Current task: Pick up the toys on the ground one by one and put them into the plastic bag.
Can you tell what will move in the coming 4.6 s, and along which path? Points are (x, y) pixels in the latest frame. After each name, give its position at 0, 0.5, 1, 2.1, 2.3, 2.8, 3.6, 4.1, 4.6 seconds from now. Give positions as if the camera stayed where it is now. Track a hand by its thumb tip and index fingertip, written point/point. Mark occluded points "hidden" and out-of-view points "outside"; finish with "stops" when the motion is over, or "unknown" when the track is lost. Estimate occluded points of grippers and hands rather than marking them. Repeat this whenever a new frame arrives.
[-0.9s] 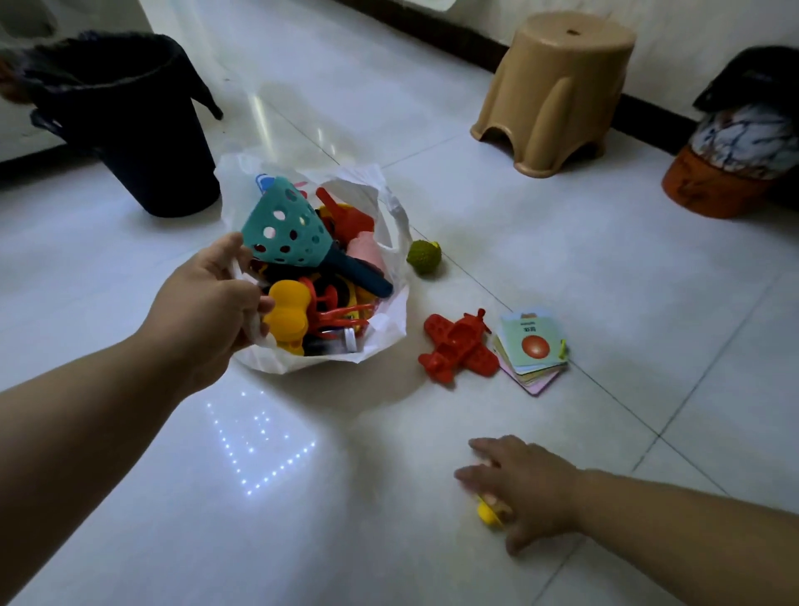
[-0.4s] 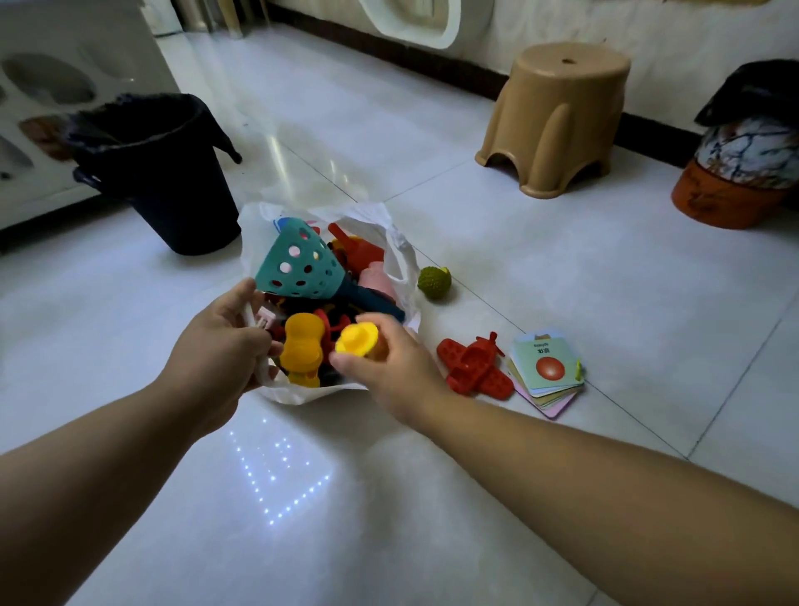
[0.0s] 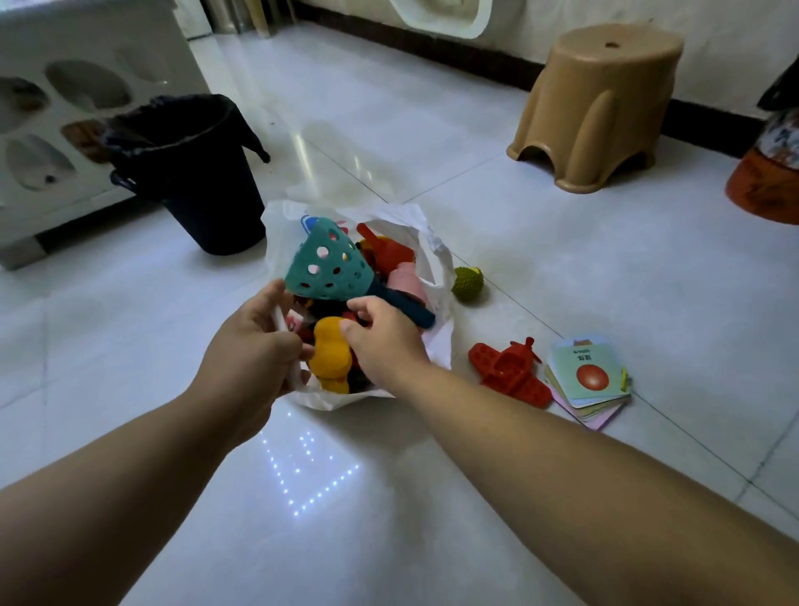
white plastic bag: (360, 302) (358, 304) (356, 302) (356, 307) (360, 305) (362, 303) (348, 300) (345, 297) (341, 296)
red toy airplane: (509, 372) (498, 373) (493, 403) (404, 323) stops
ring of picture flashcards: (588, 377) (588, 377) (588, 377) (588, 377) (581, 377) (583, 378) (360, 312) (297, 305) (327, 341)
left hand: (300, 351)/(298, 269) (298, 350)/(296, 268) (293, 354)/(290, 267) (293, 341)/(281, 263) (296, 337)/(280, 264) (299, 345)/(282, 273) (278, 355)/(263, 274) (283, 333)/(263, 257) (284, 338)/(266, 255)
right hand: (343, 315)/(343, 298) (494, 405)/(470, 365) (488, 432)/(470, 400) (506, 394)/(496, 369) (574, 380)/(592, 342) (577, 382)/(600, 362) (384, 309)/(371, 300) (292, 324)/(309, 302) (338, 286)/(369, 235)

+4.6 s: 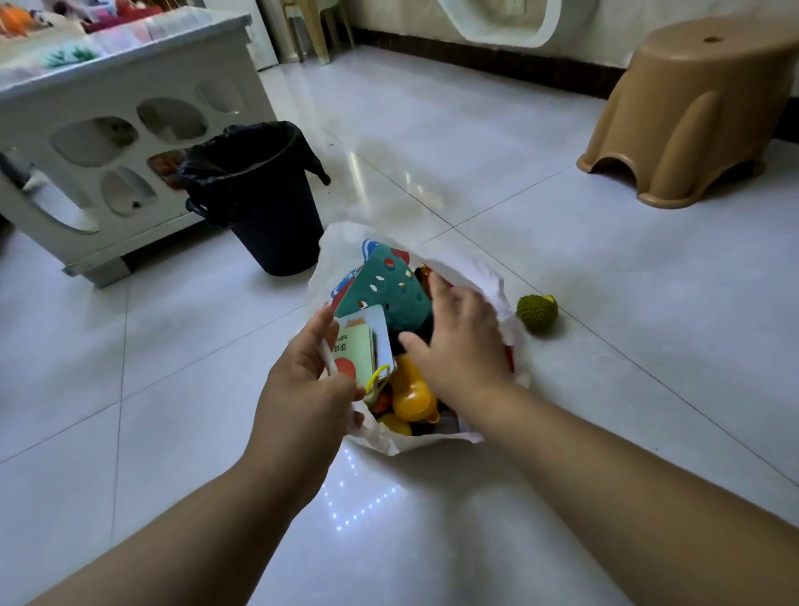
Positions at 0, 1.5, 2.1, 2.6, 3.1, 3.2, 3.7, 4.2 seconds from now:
white plastic bag: (415, 340) (436, 344) (424, 354) (412, 352) (375, 364) (396, 385) (488, 437) (476, 495)
green spiky toy fruit: (537, 312) (604, 345) (394, 343) (362, 343) stops
left hand: (351, 386)/(334, 293) (410, 395)/(381, 306) (400, 425)/(372, 332) (359, 387)/(338, 305) (272, 219)/(288, 152) (285, 189)/(299, 100) (400, 308)/(406, 238) (427, 390)/(426, 297)
right hand: (405, 323)/(440, 265) (579, 376)/(589, 324) (387, 352)/(416, 301) (496, 324)/(509, 346) (482, 135)/(481, 168) (519, 99)/(516, 130) (619, 255)/(600, 254) (577, 390)/(577, 391)

